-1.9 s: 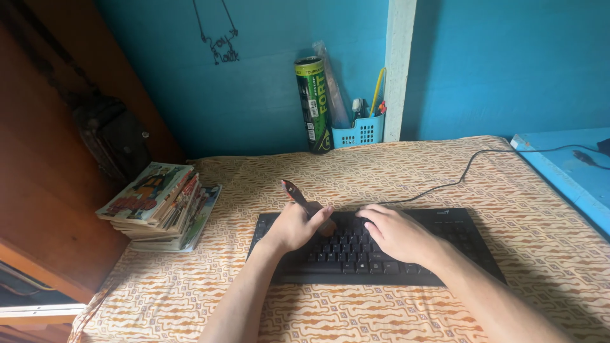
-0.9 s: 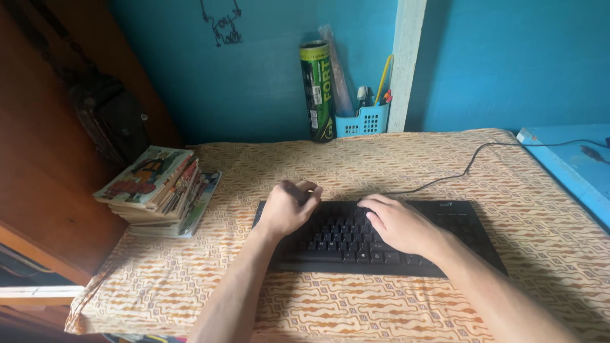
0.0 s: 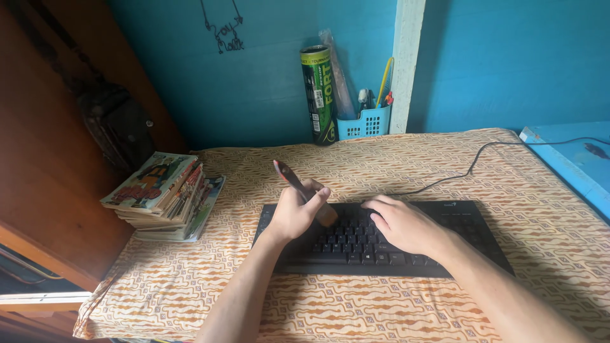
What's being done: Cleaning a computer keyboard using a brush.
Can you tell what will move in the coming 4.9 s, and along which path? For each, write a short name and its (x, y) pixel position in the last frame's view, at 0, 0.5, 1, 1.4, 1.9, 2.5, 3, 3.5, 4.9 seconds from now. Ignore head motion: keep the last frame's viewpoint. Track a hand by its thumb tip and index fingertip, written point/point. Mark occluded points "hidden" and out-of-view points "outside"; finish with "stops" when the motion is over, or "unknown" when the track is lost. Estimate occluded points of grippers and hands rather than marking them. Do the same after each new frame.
wooden-handled paint brush: (304, 192) (313, 198) (316, 199) (321, 202) (321, 200) (322, 198) (321, 196) (320, 199) (289, 188)
black wired computer keyboard: (379, 238) (379, 238) (379, 238) (379, 238) (379, 238) (379, 238) (379, 238) (378, 235) (391, 204)
left hand: (327, 191)/(324, 198) (332, 201)/(322, 208) (336, 206)/(328, 214) (341, 210)/(332, 210) (341, 207)/(330, 212) (340, 205)/(329, 210) (341, 205)/(332, 208) (341, 206)/(332, 208) (298, 188)/(292, 194)
right hand: (372, 215)/(365, 207) (371, 214)/(365, 205) (373, 215)/(369, 206) (372, 215)/(368, 205) (366, 224)/(367, 201) (386, 236)/(384, 193) (378, 228)/(385, 194) (376, 231)/(382, 195) (365, 232)/(356, 204)

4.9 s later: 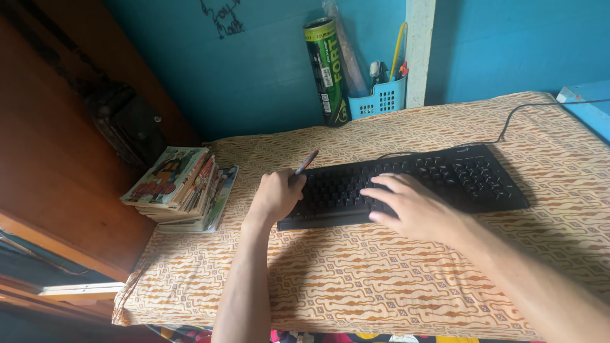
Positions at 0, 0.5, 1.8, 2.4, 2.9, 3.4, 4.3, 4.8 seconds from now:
wooden-handled paint brush: (294, 177) (291, 179) (319, 190) (302, 178) (298, 183) (295, 184) (292, 181) (289, 175)
left hand: (302, 177)/(297, 184) (303, 175)/(296, 191) (319, 196)/(329, 186) (302, 183)/(309, 175) (299, 192)/(301, 188) (297, 191)/(301, 185) (296, 190)/(298, 189) (289, 180)/(297, 174)
right hand: (373, 217)/(363, 190) (361, 229)/(352, 189) (347, 237)/(345, 203) (347, 234)/(346, 187) (345, 236)/(343, 186) (343, 239)/(349, 188) (345, 238)/(341, 195) (343, 237)/(344, 200)

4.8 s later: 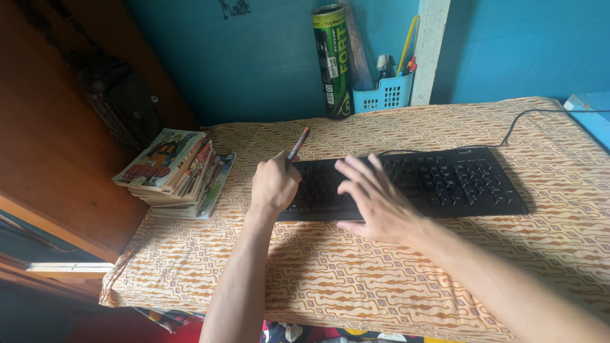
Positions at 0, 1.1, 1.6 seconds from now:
left hand: (289, 166)/(298, 161) (294, 158)/(295, 151) (289, 152)/(289, 150)
right hand: (340, 227)/(343, 190) (400, 163)/(412, 141) (392, 176)/(405, 153)

